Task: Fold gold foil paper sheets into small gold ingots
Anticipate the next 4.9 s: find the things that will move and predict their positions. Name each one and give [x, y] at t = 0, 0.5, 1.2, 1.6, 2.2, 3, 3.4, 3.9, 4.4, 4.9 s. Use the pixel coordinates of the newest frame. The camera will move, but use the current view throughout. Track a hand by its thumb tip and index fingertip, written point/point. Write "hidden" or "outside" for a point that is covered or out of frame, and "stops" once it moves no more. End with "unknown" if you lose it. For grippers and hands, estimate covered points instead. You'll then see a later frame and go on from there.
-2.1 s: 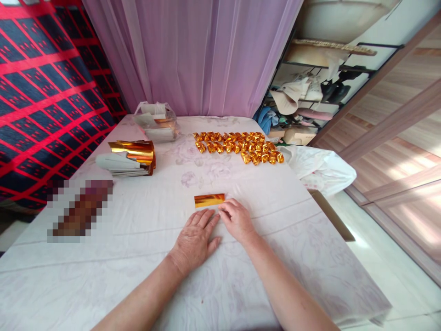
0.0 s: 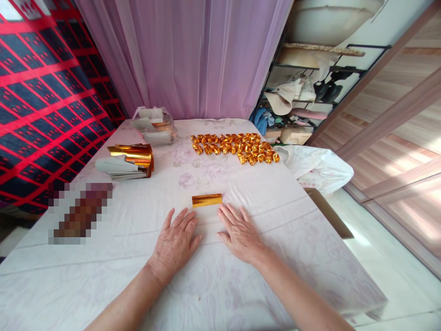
left hand: [199, 233]/[198, 222] [211, 233]/[213, 217] [203, 233]/[204, 217] [201, 225]/[203, 219] [199, 215]/[202, 205] [200, 219]/[204, 217] [205, 225]/[207, 220] [201, 220]/[201, 213] [196, 211]/[189, 197] [191, 211]/[194, 199]
right hand: [218, 232]/[216, 211] [216, 232]/[216, 211] [206, 231]/[203, 212] [219, 221]/[216, 209] [220, 212]/[218, 201] [225, 203]/[223, 199] [223, 207]/[224, 207] [225, 201]/[227, 202] [224, 203]/[226, 205] [223, 204]/[224, 198]

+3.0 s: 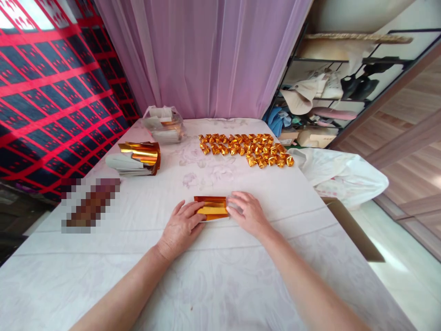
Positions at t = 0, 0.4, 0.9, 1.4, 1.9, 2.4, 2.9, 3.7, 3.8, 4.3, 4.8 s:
gold foil paper sheet with grey back: [211, 208] [211, 211] [211, 205] [209, 206] [209, 207] [211, 204] [210, 203] [207, 205] [206, 208] [207, 216] [216, 198]
left hand: [200, 221]/[205, 220] [205, 229]/[208, 223] [201, 223]/[202, 215] [196, 214]/[190, 198] [191, 212]/[194, 201] [190, 214]/[199, 206] [189, 210]/[196, 207] [187, 208]/[190, 203] [186, 207]/[189, 203] [192, 209]/[192, 198] [206, 186]/[206, 172]
right hand: [228, 207]/[226, 202] [225, 211]/[227, 211] [228, 205]/[230, 206] [225, 207]/[228, 209] [225, 208]/[227, 202] [225, 207]/[230, 202] [223, 209]/[229, 203] [226, 209]/[226, 219] [225, 212]/[225, 219] [225, 206]/[219, 195] [216, 185]/[210, 182]

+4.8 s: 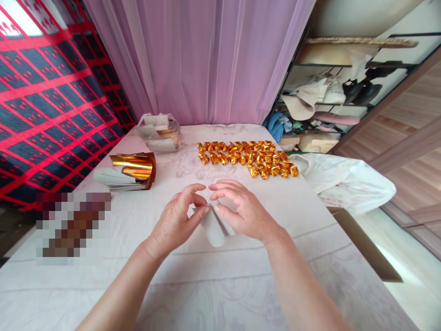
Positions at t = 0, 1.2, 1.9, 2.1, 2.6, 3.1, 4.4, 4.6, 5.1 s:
gold foil paper sheet with grey back: [216, 225] [213, 200] [212, 198] [211, 206] [213, 210] [213, 210] [211, 221] stops
left hand: [204, 208]/[205, 191] [201, 195]/[189, 175] [200, 199]/[198, 203] [197, 203]/[191, 210] [195, 208]/[195, 210] [214, 231]/[221, 211] [213, 250]/[219, 228] stops
right hand: [216, 207]/[209, 203] [227, 190]/[228, 196] [227, 192]/[228, 196] [225, 200]/[226, 203] [230, 206]/[228, 211] [229, 204]/[228, 208] [236, 229]/[223, 224] [234, 231]/[222, 226] [226, 247]/[220, 227]

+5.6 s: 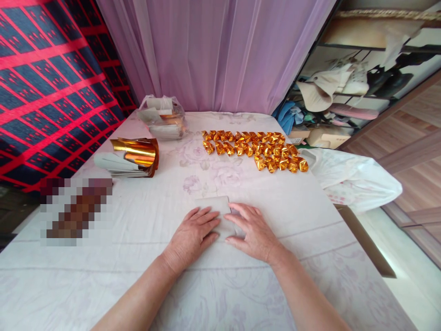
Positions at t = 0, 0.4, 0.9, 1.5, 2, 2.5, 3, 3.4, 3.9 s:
left hand: [216, 235]/[222, 222] [217, 233]/[221, 221] [215, 233]/[216, 228] [205, 223]/[204, 225] [201, 218]/[205, 203] [203, 219]/[211, 215] stops
right hand: [228, 238]/[224, 218] [226, 233]/[222, 223] [227, 235]/[221, 225] [228, 220]/[224, 221] [227, 213]/[227, 216] [226, 212]/[229, 216] [227, 212]/[228, 208] [228, 212]/[229, 209] [228, 213]/[228, 211]

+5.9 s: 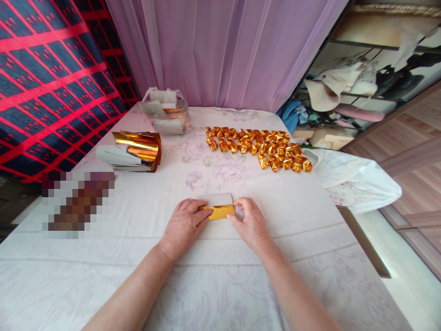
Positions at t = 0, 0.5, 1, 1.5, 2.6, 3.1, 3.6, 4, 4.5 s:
left hand: [208, 217]/[213, 212] [208, 216]/[213, 211] [206, 216]/[211, 212] [216, 230]/[218, 218] [200, 227]/[196, 225] [216, 237]/[214, 213] [213, 243]/[214, 213] [214, 244]/[215, 216] [214, 244]/[216, 219]
right hand: [232, 212]/[234, 206] [242, 211]/[236, 210] [224, 213]/[219, 213] [225, 214]/[219, 211] [224, 213]/[219, 212] [225, 213]/[219, 213] [215, 233]/[217, 210] [231, 229]/[234, 206] [218, 232]/[217, 209]

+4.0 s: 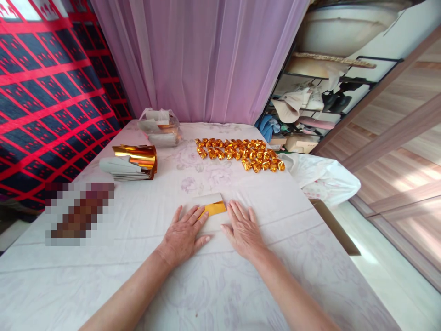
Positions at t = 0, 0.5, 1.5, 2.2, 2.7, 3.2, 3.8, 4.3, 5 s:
left hand: [210, 238]/[209, 214] [210, 237]/[210, 216] [200, 232]/[202, 215] [203, 216]/[204, 214] [200, 218]/[201, 216] stops
right hand: [224, 224]/[226, 204] [213, 228]/[211, 208] [214, 220]/[208, 214] [209, 220]/[205, 218] [212, 217]/[209, 220] [212, 216]/[213, 222] [213, 215]/[214, 221] stops

